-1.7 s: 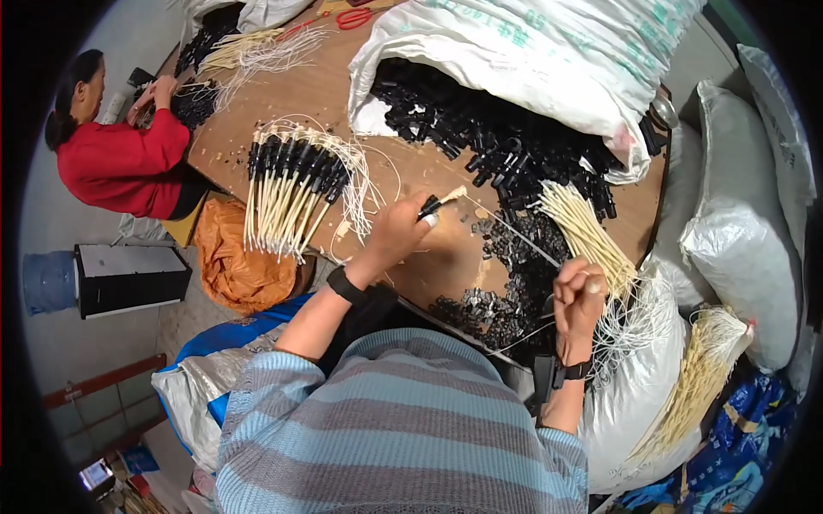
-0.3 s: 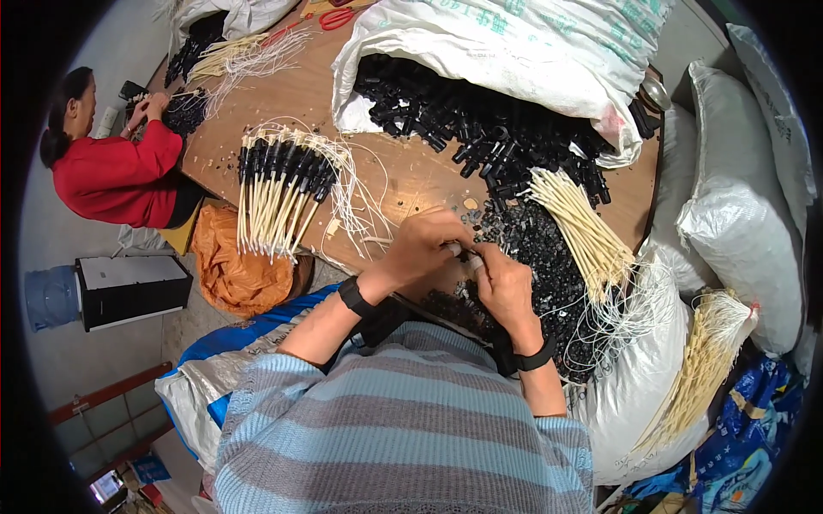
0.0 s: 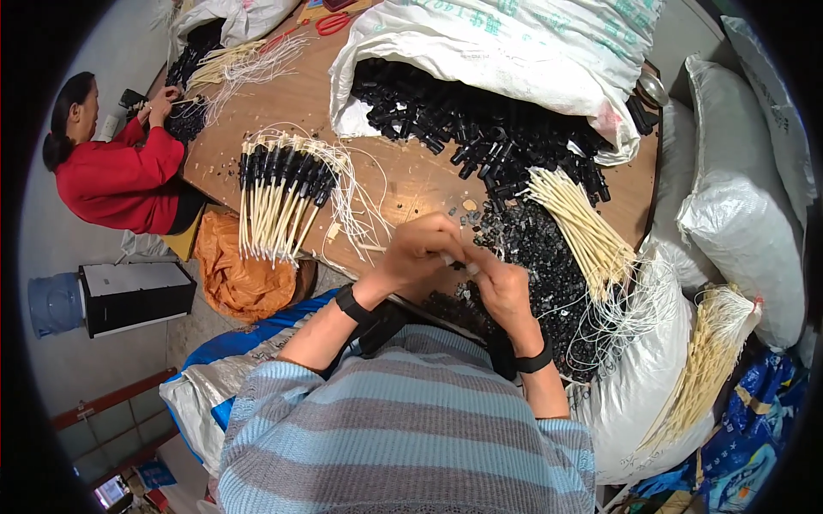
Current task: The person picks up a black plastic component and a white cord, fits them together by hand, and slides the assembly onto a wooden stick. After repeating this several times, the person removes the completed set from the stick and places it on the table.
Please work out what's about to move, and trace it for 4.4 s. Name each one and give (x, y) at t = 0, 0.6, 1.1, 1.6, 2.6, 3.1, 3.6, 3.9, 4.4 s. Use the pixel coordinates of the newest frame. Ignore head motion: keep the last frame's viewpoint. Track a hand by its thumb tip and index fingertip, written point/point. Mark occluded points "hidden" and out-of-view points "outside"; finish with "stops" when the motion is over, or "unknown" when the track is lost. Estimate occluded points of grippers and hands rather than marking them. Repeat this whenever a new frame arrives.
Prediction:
cream stick with white cord: (417, 254) (445, 250) (430, 244) (429, 251) (339, 207) hidden hidden hidden hidden
black plastic tube: (458, 263) (477, 260) (479, 250) (470, 257) (355, 192) hidden hidden hidden hidden
cream stick with white cord: hidden hidden hidden hidden hidden hidden (521, 229) (504, 219) (492, 252)
black plastic tube: hidden hidden hidden hidden hidden hidden (442, 190) (437, 193) (461, 231)
left hand: (447, 258)/(458, 256) (445, 206)/(456, 194) (478, 245)/(483, 234) (461, 245)/(473, 231) (358, 200)/(354, 184) (459, 177)/(470, 165) (429, 198)/(438, 182) (429, 205)/(437, 184) (457, 226)/(464, 220)
right hand: (471, 265)/(466, 250) (491, 263)/(489, 257) (482, 252)/(478, 251) (487, 251)/(484, 248) (480, 247)/(491, 234) (574, 257)/(580, 256) (544, 261)/(548, 257) (530, 267)/(531, 261) (512, 265)/(515, 250)

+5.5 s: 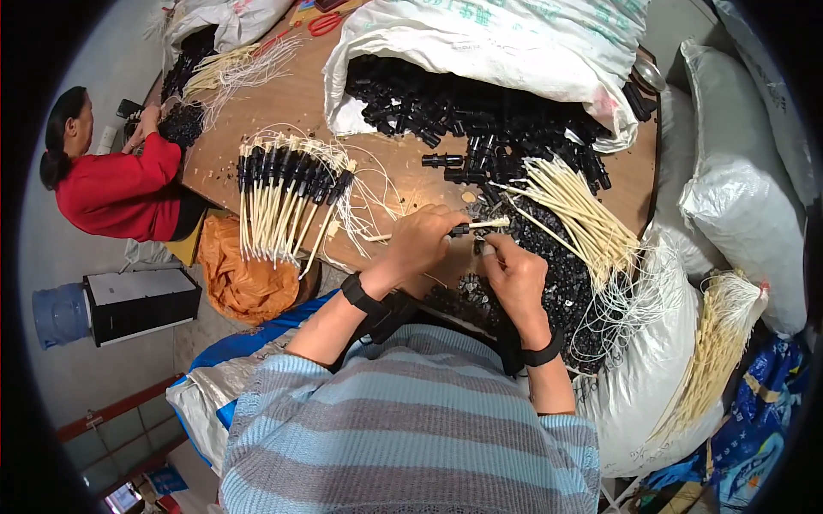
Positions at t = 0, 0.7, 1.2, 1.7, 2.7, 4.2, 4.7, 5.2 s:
cream stick with white cord: (440, 231) (428, 241) (444, 255) (453, 247) (435, 246) (313, 219) hidden hidden
black plastic tube: (457, 230) (461, 247) (474, 259) (481, 251) (476, 252) (338, 185) hidden hidden
cream stick with white cord: hidden hidden hidden hidden hidden hidden (542, 227) (493, 219)
left hand: (443, 236)/(462, 219) (455, 251)/(478, 231) (455, 214)/(463, 198) (459, 218)/(473, 206) (469, 234)/(478, 225) (340, 192)/(335, 174) (460, 182)/(472, 161) (415, 198)/(424, 186)
right hand: (490, 247)/(488, 240) (477, 256)/(475, 241) (491, 262)/(489, 254) (498, 253)/(494, 253) (485, 259)/(489, 248) (489, 242)/(491, 238) (581, 257)/(582, 252) (523, 256)/(519, 238)

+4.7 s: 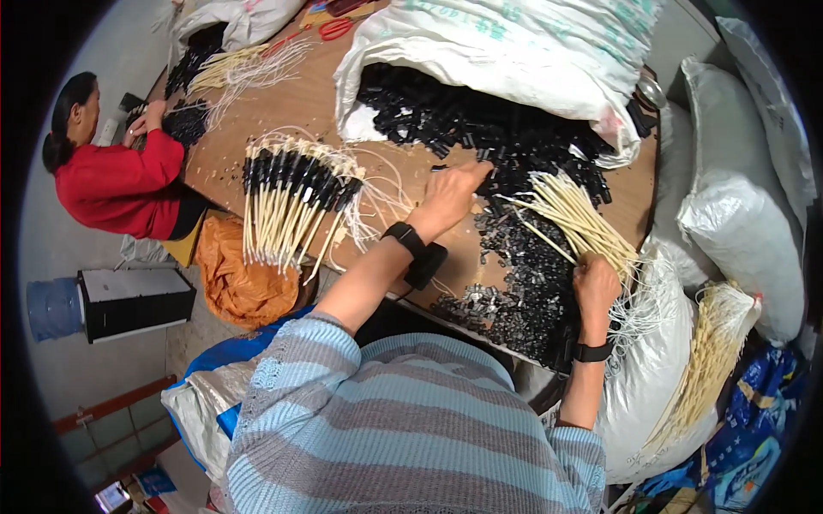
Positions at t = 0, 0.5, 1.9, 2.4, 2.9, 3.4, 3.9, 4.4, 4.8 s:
cream stick with white cord: (547, 239) (501, 230) (445, 245) (437, 249) (438, 254) (459, 265) (456, 259) (439, 248) (442, 250)
black plastic tube: hidden (431, 202) (470, 242) (481, 254) (481, 261) (497, 273) (487, 266) (487, 254) (485, 252)
left hand: (469, 193)/(482, 172) (424, 207)/(434, 195) (460, 251)/(475, 234) (468, 258)/(492, 242) (470, 255)/(479, 252) (427, 223)/(444, 209) (470, 236)/(493, 215) (482, 252)/(492, 240) (480, 248)/(486, 240)
right hand: (583, 268)/(584, 263) (529, 266)/(526, 249) (502, 265)/(502, 256) (500, 262)/(499, 252) (497, 265)/(495, 254) (513, 267)/(511, 265) (500, 256)/(497, 265) (493, 253)/(489, 252) (492, 258)/(493, 255)

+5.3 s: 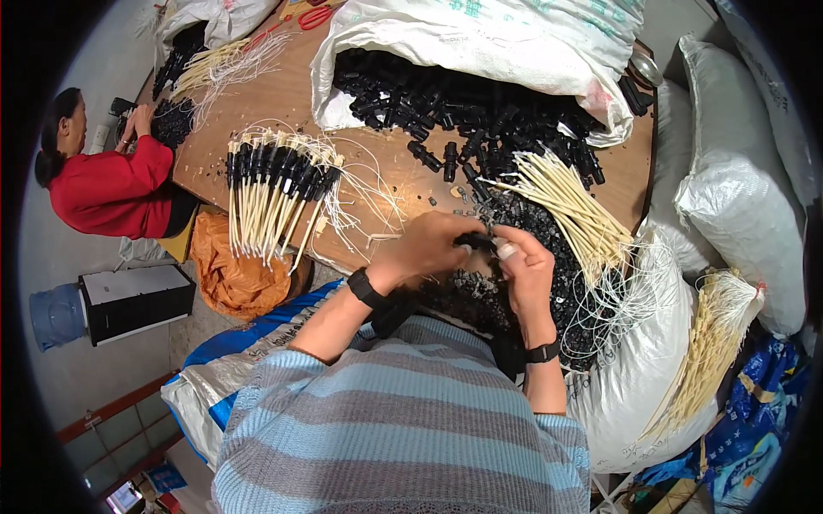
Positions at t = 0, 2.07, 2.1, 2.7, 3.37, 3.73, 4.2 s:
cream stick with white cord: hidden (470, 237) (473, 237) (435, 213) (421, 228) (421, 226) (439, 228)
black plastic tube: (475, 181) (460, 231) (460, 227) (449, 203) (451, 230) (451, 230) (457, 226)
left hand: (462, 249)/(482, 230) (443, 217)/(470, 213) (439, 214)/(464, 213) (445, 220)/(448, 209) (435, 237)/(457, 218) (436, 239)/(458, 219) (448, 242)/(468, 221)
right hand: (506, 244)/(498, 229) (490, 247)/(491, 233) (491, 248)/(494, 232) (477, 259)/(485, 251) (475, 241)/(474, 232) (481, 247)/(480, 238) (476, 250)/(475, 241)

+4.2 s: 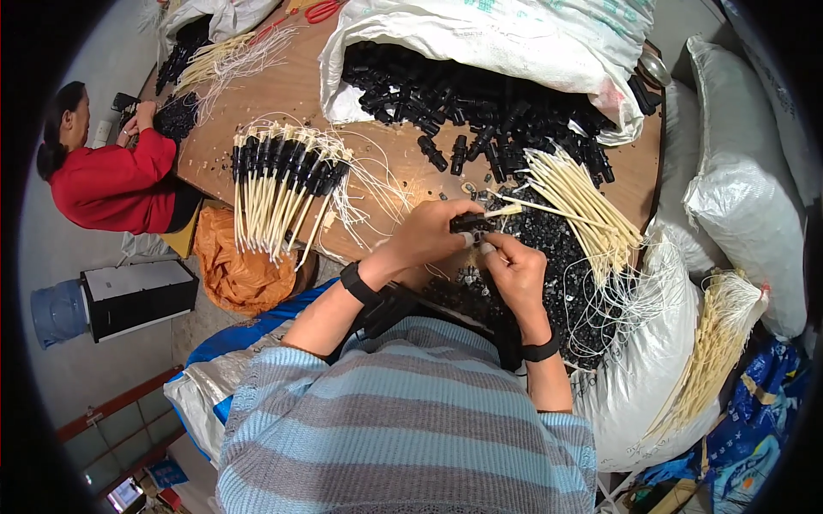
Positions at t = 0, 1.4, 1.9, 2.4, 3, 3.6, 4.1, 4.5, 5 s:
cream stick with white cord: (450, 224) (420, 241) (436, 227) (431, 215) (431, 230) (433, 227) (410, 215) (326, 212) hidden
black plastic tube: (468, 221) (464, 255) (481, 237) (479, 229) (477, 231) (473, 225) (434, 206) hidden hidden
cream stick with white cord: (530, 204) (530, 204) (530, 204) (530, 204) (530, 204) (530, 204) (530, 204) (530, 204) (501, 191)
black plastic tube: (432, 153) (432, 153) (432, 153) (432, 153) (432, 153) (432, 153) (432, 153) (432, 153) (423, 168)
left hand: (459, 237)/(479, 217) (450, 241)/(466, 232) (468, 224)/(483, 213) (471, 228)/(487, 204) (469, 223)/(481, 197) (463, 238)/(482, 217) (427, 209)/(430, 200) (388, 179)/(394, 151) (421, 176)/(430, 160)
right hand: (487, 246)/(485, 237) (477, 251)/(473, 244) (492, 236)/(486, 230) (492, 224)/(493, 219) (483, 226)/(482, 224) (503, 238)/(496, 220) (489, 224)/(492, 219) (509, 230)/(511, 219) (537, 231)/(537, 223)

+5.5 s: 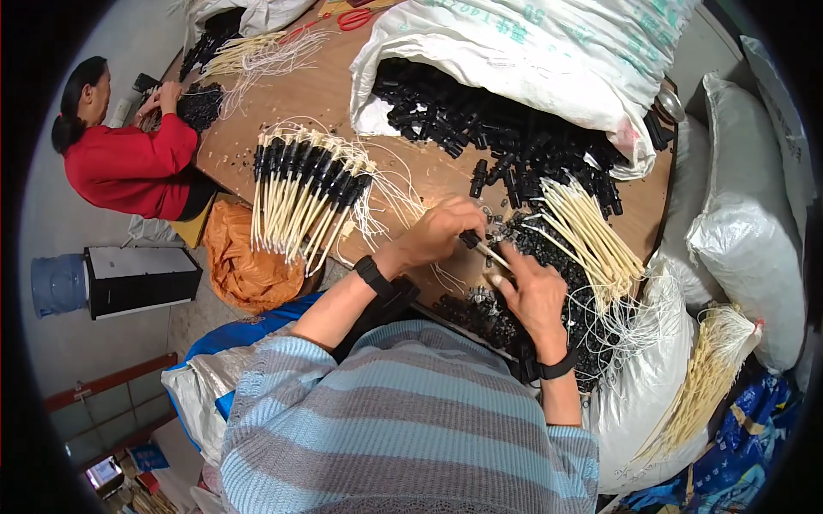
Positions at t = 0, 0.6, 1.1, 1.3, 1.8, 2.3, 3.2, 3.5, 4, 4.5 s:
cream stick with white cord: (494, 257) (450, 235) (430, 243) (437, 245) (436, 251) (429, 261) (442, 245) (447, 245) (444, 250) (456, 258)
black plastic tube: (469, 238) (470, 224) (469, 241) (473, 248) (471, 258) (473, 273) (488, 256) (487, 257) (487, 259) (493, 263)
left hand: (456, 229)/(477, 230) (465, 235)/(472, 227) (457, 251)/(476, 232) (460, 256)/(481, 238) (469, 265)/(494, 242) (464, 270)/(473, 268) (493, 253)/(498, 245) (479, 253)/(497, 237) (484, 257)/(499, 235) (484, 261)/(509, 241)
right hand: (509, 272)/(514, 250) (497, 270)/(498, 257) (501, 262)/(501, 253) (496, 263)/(495, 254) (490, 269)/(490, 258) (482, 276)/(479, 267) (498, 259)/(493, 255) (499, 264)/(496, 259) (497, 266)/(497, 260) (518, 261)/(514, 259)

